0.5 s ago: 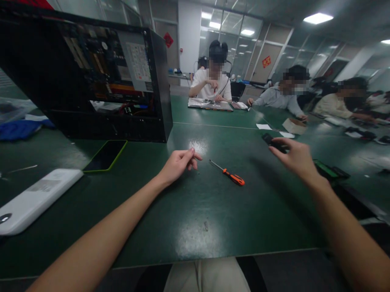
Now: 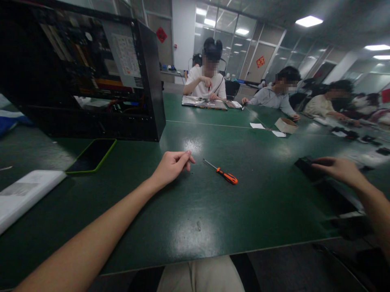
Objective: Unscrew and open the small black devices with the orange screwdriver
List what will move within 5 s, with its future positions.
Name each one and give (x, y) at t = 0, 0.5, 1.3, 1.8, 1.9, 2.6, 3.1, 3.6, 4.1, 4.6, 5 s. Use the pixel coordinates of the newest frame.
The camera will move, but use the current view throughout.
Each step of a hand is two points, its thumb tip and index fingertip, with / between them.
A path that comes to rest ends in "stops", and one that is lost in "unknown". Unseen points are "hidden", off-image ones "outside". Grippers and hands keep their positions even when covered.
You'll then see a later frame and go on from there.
small black device with green circuit board: (334, 197) (334, 197) (334, 197) (334, 197) (334, 197) (339, 197) (241, 176) (200, 173) (204, 174) (206, 178) (207, 181)
flat black device cover: (335, 194) (335, 194) (335, 194) (335, 194) (335, 194) (340, 194) (241, 173) (200, 170) (204, 172) (206, 175) (207, 178)
orange and black screwdriver: (224, 174) (224, 174) (224, 174) (224, 174) (224, 174) (224, 174) (224, 174) (224, 174) (223, 171) (238, 154) (240, 160)
left hand: (192, 152)/(194, 164) (190, 150)/(193, 162) (193, 153)/(195, 165) (195, 155)/(195, 170) (195, 155)/(194, 170) (195, 155)/(193, 171) (196, 157)/(199, 157) (202, 178)/(207, 169) (202, 179)/(207, 170) (200, 182)/(208, 173) (211, 188)/(213, 176)
right hand: (314, 164)/(315, 164) (311, 165)/(312, 164) (311, 169)/(309, 164) (311, 168)/(309, 162) (323, 165)/(321, 161) (334, 198)/(337, 194) (246, 179)/(236, 167) (210, 183)/(202, 171) (225, 178)/(221, 173) (239, 153)/(242, 141) (243, 162)/(249, 144)

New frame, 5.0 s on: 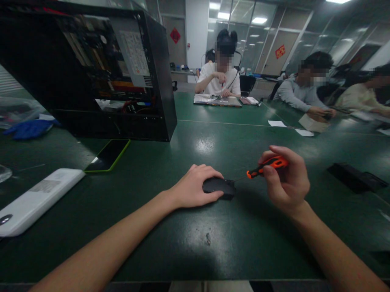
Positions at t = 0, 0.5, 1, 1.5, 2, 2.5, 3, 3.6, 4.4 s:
orange and black screwdriver: (260, 169) (256, 170) (243, 158) (237, 156) (238, 155) (242, 157) (242, 161) (244, 155) (244, 157)
right hand: (262, 168)/(272, 147) (259, 170)/(269, 149) (246, 161)/(240, 160) (240, 166)/(225, 160) (236, 163)/(225, 160) (235, 165)/(223, 161) (237, 154)/(220, 158) (236, 153)/(222, 148) (236, 158)/(229, 151)

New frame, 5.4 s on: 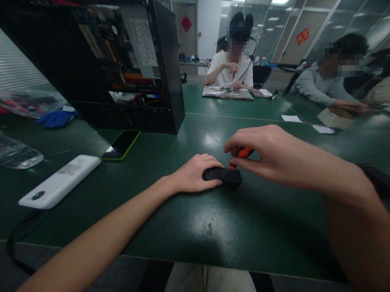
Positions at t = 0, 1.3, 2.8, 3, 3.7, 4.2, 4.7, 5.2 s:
orange and black screwdriver: (239, 157) (236, 162) (235, 163) (235, 161) (237, 164) (237, 163) (243, 164) (244, 166)
right hand: (233, 161)/(229, 160) (235, 167)/(222, 168) (234, 168)/(226, 171) (230, 160)/(226, 161) (233, 170)/(223, 169) (231, 170)/(224, 168) (238, 167)/(236, 165) (244, 171)/(242, 171)

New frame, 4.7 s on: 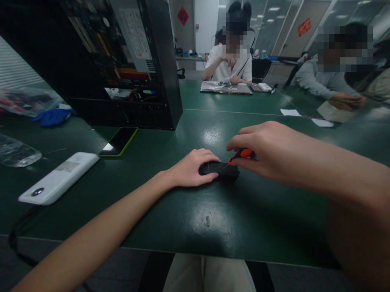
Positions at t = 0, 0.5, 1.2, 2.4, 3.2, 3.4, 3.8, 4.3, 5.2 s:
small black device with green circuit board: (219, 171) (217, 171) (214, 172) (216, 172) (214, 171) (213, 171) (213, 171) (210, 166) (211, 167)
flat black device cover: (219, 169) (217, 169) (214, 170) (216, 171) (214, 169) (213, 169) (213, 170) (210, 165) (211, 166)
orange and black screwdriver: (239, 157) (240, 158) (261, 162) (265, 168) (254, 169) (257, 167) (259, 169) (250, 167) (249, 156)
right hand: (234, 160)/(233, 158) (239, 163)/(238, 163) (256, 169)/(248, 165) (259, 174)/(252, 174) (249, 170)/(244, 174) (251, 173)/(243, 172) (249, 173)/(246, 175) (244, 170)/(243, 175) (242, 163)/(244, 165)

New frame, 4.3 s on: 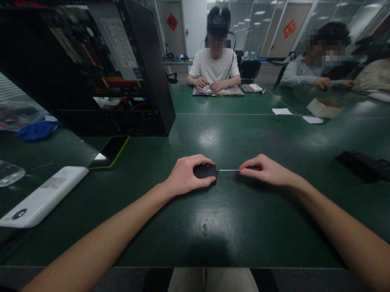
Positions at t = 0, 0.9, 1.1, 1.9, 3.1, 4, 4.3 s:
orange and black screwdriver: (246, 170) (242, 159) (248, 164) (241, 172) (233, 181) (239, 179) (238, 180)
left hand: (214, 179)/(215, 168) (215, 180)/(215, 169) (215, 180)/(215, 168) (216, 181)/(217, 168) (217, 181)/(217, 168) (210, 181)/(215, 166) (205, 180)/(212, 162)
right hand: (239, 174)/(240, 178) (236, 167)/(238, 169) (239, 172)/(240, 175) (233, 178)/(229, 177) (228, 186)/(224, 183) (233, 184)/(229, 180) (232, 185)/(228, 181)

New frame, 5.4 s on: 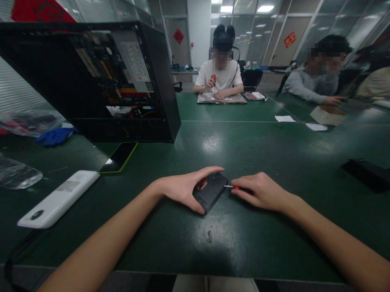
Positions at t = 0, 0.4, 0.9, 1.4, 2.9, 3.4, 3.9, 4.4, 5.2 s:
small black device with green circuit board: (211, 193) (215, 188) (217, 183) stops
flat black device cover: (210, 191) (215, 185) (217, 181) (217, 180) (218, 179) (215, 175) (216, 161) (213, 173) (205, 167)
orange and black screwdriver: (240, 188) (240, 190) (241, 186) (260, 184) (259, 187) (253, 198) (238, 208) stops
left hand: (203, 215)/(223, 168) (216, 211)/(226, 168) (222, 204)/(225, 166) (222, 203)/(224, 166) (221, 200)/(224, 165) (220, 187)/(224, 164) (207, 159)/(217, 160) (219, 185)/(219, 166) (202, 166)/(204, 151)
right hand: (234, 193)/(230, 190) (234, 194)/(230, 191) (235, 190)/(231, 188) (255, 188)/(250, 187) (250, 191)/(257, 194) (247, 185)/(247, 186) (245, 184)/(238, 176) stops

